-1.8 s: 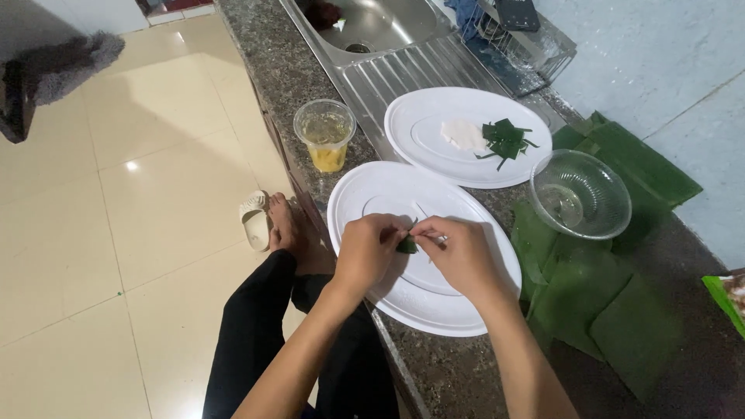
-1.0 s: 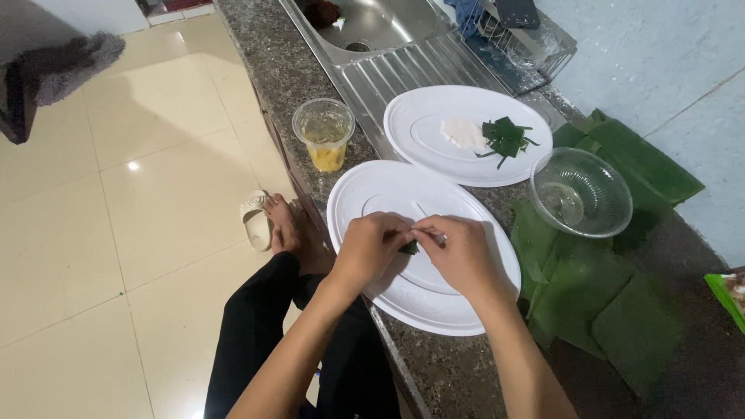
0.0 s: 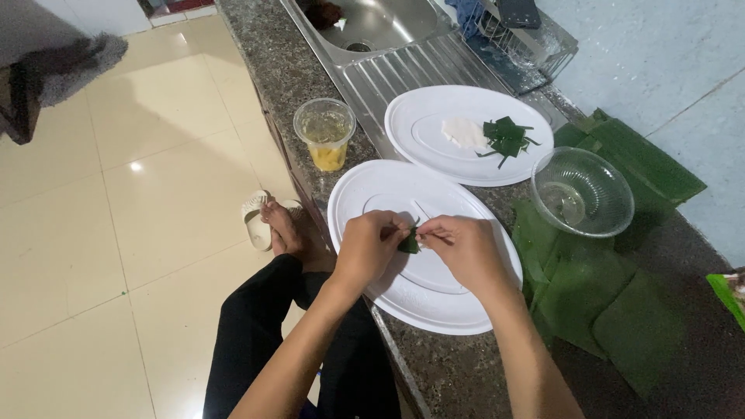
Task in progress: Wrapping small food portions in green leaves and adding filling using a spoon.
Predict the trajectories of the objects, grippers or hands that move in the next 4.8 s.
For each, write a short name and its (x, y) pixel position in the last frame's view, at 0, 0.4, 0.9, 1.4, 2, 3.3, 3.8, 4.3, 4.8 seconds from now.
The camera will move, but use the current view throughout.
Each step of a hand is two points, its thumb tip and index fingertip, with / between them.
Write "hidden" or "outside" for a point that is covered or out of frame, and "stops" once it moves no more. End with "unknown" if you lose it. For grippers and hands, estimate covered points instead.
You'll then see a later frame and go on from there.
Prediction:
small folded green leaf parcel: (409, 241) (412, 245) (412, 247) (411, 244) (410, 245) (411, 247) (412, 242) (408, 237) (409, 225)
left hand: (404, 235)/(404, 230) (409, 237)/(410, 231) (409, 238)/(412, 233) (407, 235)/(410, 230) (402, 232)/(400, 232) (404, 243)/(404, 238) (403, 242)/(402, 239) (391, 237)/(391, 236) (401, 220)/(403, 226)

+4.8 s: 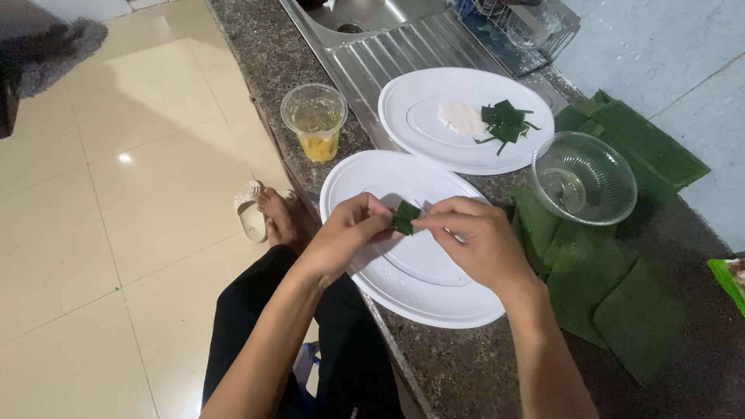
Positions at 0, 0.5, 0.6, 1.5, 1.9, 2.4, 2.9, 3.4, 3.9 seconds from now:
small folded green leaf parcel: (405, 218) (403, 216) (403, 215) (414, 202) (416, 201) (420, 202) (423, 206) (423, 202) (426, 194)
left hand: (396, 213)/(399, 219) (390, 214)/(391, 215) (393, 215)/(389, 212) (407, 200)/(383, 187) (409, 201)/(387, 187) (411, 204)/(388, 190) (414, 200)/(395, 185) (423, 202)/(398, 180) (424, 197)/(396, 172)
right hand: (429, 225)/(415, 227) (430, 224)/(413, 228) (428, 224)/(413, 228) (420, 210)/(417, 217) (427, 203)/(416, 208) (431, 210)/(423, 217) (432, 210)/(429, 222) (427, 210)/(427, 216) (430, 200)/(424, 206)

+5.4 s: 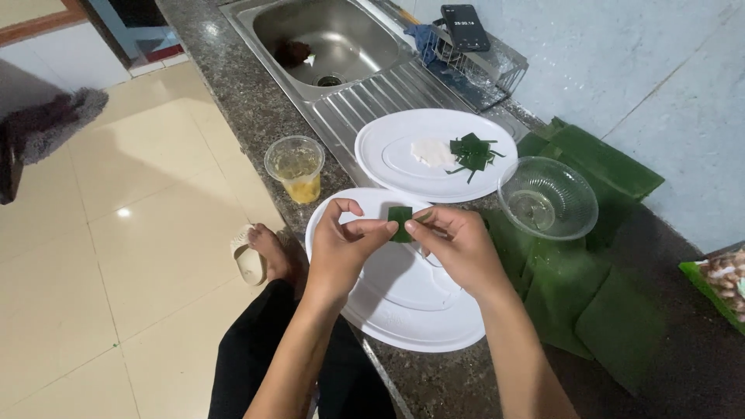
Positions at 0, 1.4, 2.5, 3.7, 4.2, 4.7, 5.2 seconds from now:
small folded green leaf parcel: (400, 223) (404, 225) (403, 226) hidden (477, 136) stops
green banana leaf strip: (544, 290) (544, 290) (544, 290) (544, 290) (544, 290) (533, 292) (491, 262)
left hand: (396, 227)/(368, 212) (405, 236)/(369, 216) (395, 227)/(363, 217) (381, 253)/(376, 244) (396, 260)/(395, 252) (407, 270)/(406, 264) (448, 259)/(446, 243)
right hand: (410, 227)/(406, 228) (408, 228)/(407, 232) (411, 231)/(407, 230) (510, 137)/(500, 147) (571, 191)/(571, 186) (536, 290)/(550, 283) (505, 241)/(511, 248)

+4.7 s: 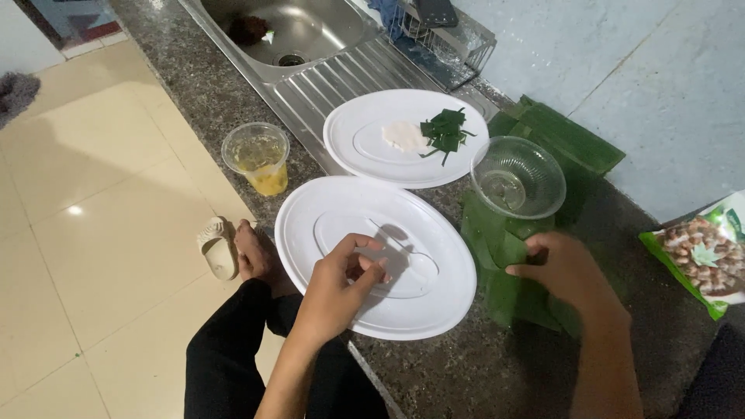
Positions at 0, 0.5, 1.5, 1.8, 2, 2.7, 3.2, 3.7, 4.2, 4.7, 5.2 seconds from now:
green banana leaf strip: (508, 274) (468, 251) (356, 223) (354, 223) (356, 223) (360, 225) (362, 226) (364, 229) (366, 230) (369, 234) (357, 233)
left hand: (383, 262)/(382, 256) (424, 249)/(421, 232) (364, 217)/(365, 209) (362, 220)/(368, 210) (367, 224)/(372, 211) (367, 231)/(371, 224) (369, 232)/(375, 225) (371, 233)/(378, 228) (372, 231)/(378, 231) (373, 234)/(380, 235) (363, 219)/(368, 229)
right hand: (510, 270)/(523, 262) (480, 226)/(486, 233) (378, 203)/(372, 198) (380, 198)/(369, 194) (373, 202)/(366, 186) (368, 214)/(367, 191) (371, 209)/(369, 199) (371, 207)/(372, 202) (370, 205)/(368, 204) (362, 200)/(359, 201) (356, 204)/(353, 206)

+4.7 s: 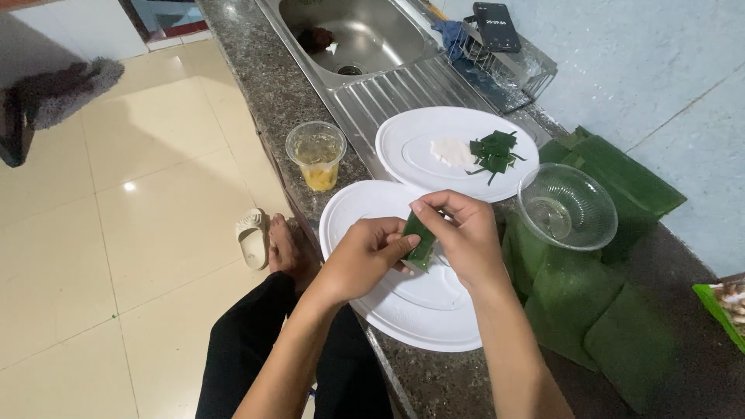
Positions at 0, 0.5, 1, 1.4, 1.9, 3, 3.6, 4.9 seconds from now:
green banana leaf strip: (419, 237) (409, 234) (411, 226) (403, 213) (415, 219) (415, 206) (416, 229) (412, 239)
left hand: (418, 240)/(425, 243) (412, 225)/(414, 235) (414, 227)/(417, 232) (402, 217)/(407, 222) (402, 207)/(397, 203) (414, 227)/(411, 202) (411, 224)/(410, 213) (413, 225)/(410, 219)
right hand: (414, 205)/(410, 206) (408, 208)/(405, 210) (420, 204)/(430, 211) (412, 243)/(403, 205) (424, 211)/(419, 206) (421, 222)/(418, 202) (423, 222)/(421, 213) (422, 221)/(415, 218)

